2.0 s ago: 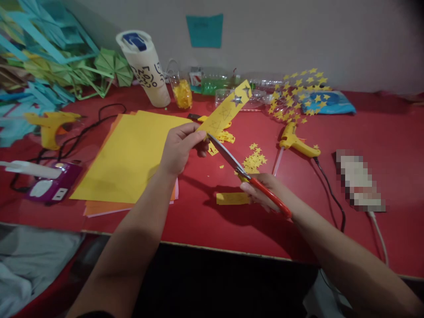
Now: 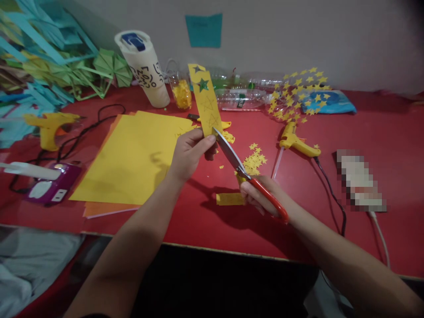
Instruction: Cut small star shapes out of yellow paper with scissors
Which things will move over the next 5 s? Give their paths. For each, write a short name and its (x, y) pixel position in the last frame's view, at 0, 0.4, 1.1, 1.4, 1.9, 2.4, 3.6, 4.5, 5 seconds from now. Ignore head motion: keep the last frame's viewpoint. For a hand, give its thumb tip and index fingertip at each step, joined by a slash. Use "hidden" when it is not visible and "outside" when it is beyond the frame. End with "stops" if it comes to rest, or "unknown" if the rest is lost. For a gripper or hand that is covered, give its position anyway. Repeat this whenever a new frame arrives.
yellow paper strip with star cutouts: (206, 101) (206, 101) (230, 103) (231, 104) (237, 138) (237, 142) (233, 145) (238, 126) (238, 124)
left hand: (215, 137)/(214, 146) (215, 135)/(215, 144) (206, 131)/(205, 140) (212, 134)/(211, 140) (207, 129)/(202, 140) (207, 135)/(204, 144) (205, 136)/(204, 145) (211, 138)/(209, 143) (215, 140)/(212, 144)

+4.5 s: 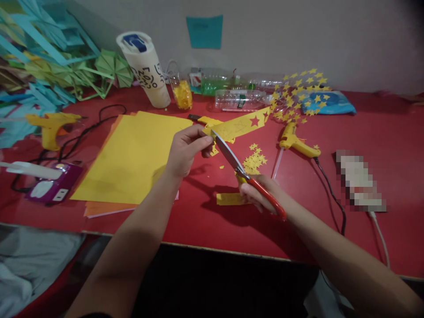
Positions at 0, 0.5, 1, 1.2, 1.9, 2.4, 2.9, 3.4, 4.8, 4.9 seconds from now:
yellow paper strip with star cutouts: (238, 126) (239, 125) (236, 124) (236, 124) (231, 144) (220, 146) (214, 145) (213, 147) stops
left hand: (212, 138)/(209, 144) (216, 140)/(212, 144) (215, 140)/(211, 145) (215, 140)/(213, 145) (207, 132)/(206, 138) (207, 131)/(204, 138) (207, 134)/(203, 143) stops

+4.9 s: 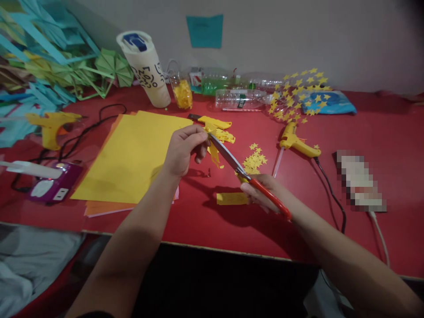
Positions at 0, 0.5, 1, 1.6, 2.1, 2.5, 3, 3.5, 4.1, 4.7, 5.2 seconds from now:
red-handled scissors: (243, 171) (243, 171) (241, 169) (241, 170) (239, 169) (241, 169) (287, 148) (268, 152) (265, 149) (278, 148) (259, 157)
yellow paper strip with star cutouts: (213, 148) (213, 148) (226, 147) (229, 147) (229, 148) (223, 155) (244, 178) (246, 186) (241, 183) (250, 165) (219, 138)
left hand: (207, 135)/(204, 144) (208, 135)/(206, 140) (214, 137)/(210, 142) (214, 138)/(211, 144) (215, 138)/(213, 144) (214, 138)/(211, 145) (243, 168)/(237, 173) (246, 172)/(240, 176) (241, 168)/(235, 171) (251, 174)/(244, 177) (219, 140)/(220, 142)
right hand: (233, 186)/(250, 196) (234, 186)/(249, 197) (234, 184)/(247, 197) (231, 182)/(247, 200) (230, 183)/(246, 199) (231, 183)/(249, 196) (257, 162)/(261, 168) (253, 168)/(257, 172) (248, 162)/(267, 174) (252, 162)/(263, 171) (245, 168)/(256, 181)

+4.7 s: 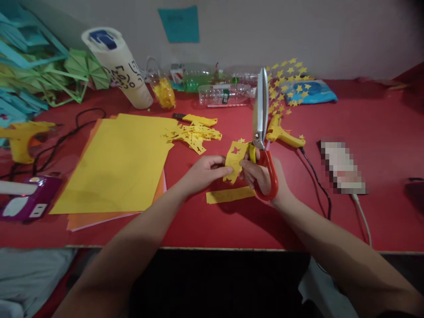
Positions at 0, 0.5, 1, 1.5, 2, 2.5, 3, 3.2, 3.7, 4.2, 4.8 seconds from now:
red-handled scissors: (260, 143) (241, 153) (232, 167) (232, 168) stops
yellow paper strip with star cutouts: (234, 162) (200, 137) (192, 134) (191, 134) (192, 135) (190, 135) (190, 136) (190, 137) (193, 139) (194, 144) (194, 144)
left hand: (236, 171)/(230, 175) (201, 139)/(202, 141) (192, 134)/(193, 137) (192, 134)/(195, 136) (192, 135)/(193, 138) (189, 136)/(191, 141) (189, 137)/(190, 142) (189, 137)/(191, 140) (191, 135)/(196, 138) (191, 139)/(193, 144) (191, 140)/(193, 142)
right hand: (236, 159)/(248, 167) (228, 166)/(241, 178) (218, 181)/(243, 185) (219, 180)/(237, 190) (220, 180)/(238, 190) (221, 180)/(239, 190) (220, 182)/(240, 190) (220, 183)/(240, 189) (221, 181)/(238, 189) (223, 185)/(238, 193) (222, 184)/(237, 193)

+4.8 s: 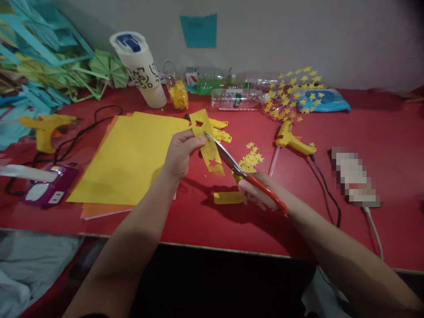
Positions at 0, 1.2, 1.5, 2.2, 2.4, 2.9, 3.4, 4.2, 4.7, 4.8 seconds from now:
yellow paper strip with star cutouts: (208, 144) (220, 143) (220, 143) (217, 142) (211, 138) (205, 129) (204, 131) (204, 133) (203, 136) (203, 137)
left hand: (206, 139)/(207, 142) (215, 137)/(213, 153) (214, 136)/(213, 153) (212, 136)/(211, 150) (209, 133)/(203, 146) (201, 128)/(202, 137) (203, 132)/(202, 138) (204, 138)/(203, 140) (202, 143)/(198, 146) (202, 144)/(196, 149)

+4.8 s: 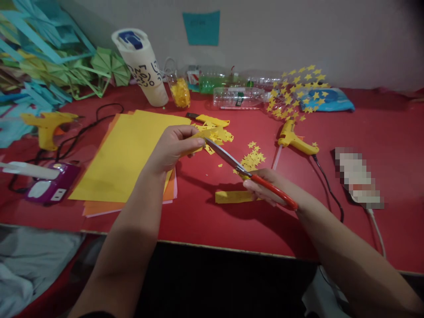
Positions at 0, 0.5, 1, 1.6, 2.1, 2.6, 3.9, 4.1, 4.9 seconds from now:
red-handled scissors: (243, 170) (243, 169) (244, 169) (242, 168) (242, 169) (242, 168) (250, 157) (249, 160) (240, 167)
yellow paper strip with star cutouts: (205, 135) (205, 135) (206, 135) (207, 140) (212, 141) (213, 140) (226, 122) (221, 126) (189, 118)
left hand: (204, 143)/(198, 148) (203, 140)/(197, 144) (202, 140)/(197, 143) (208, 141)/(199, 146) (212, 142)/(204, 146) (213, 140)/(201, 147) (212, 132)/(213, 142) (232, 140)/(229, 164) (204, 125)/(204, 136)
right hand: (234, 186)/(254, 192) (235, 185)/(257, 193) (234, 186)/(254, 192) (235, 184)/(253, 191) (236, 183)/(249, 194) (233, 180)/(246, 195) (241, 164)/(252, 182) (237, 170)/(250, 186) (232, 180)/(248, 192)

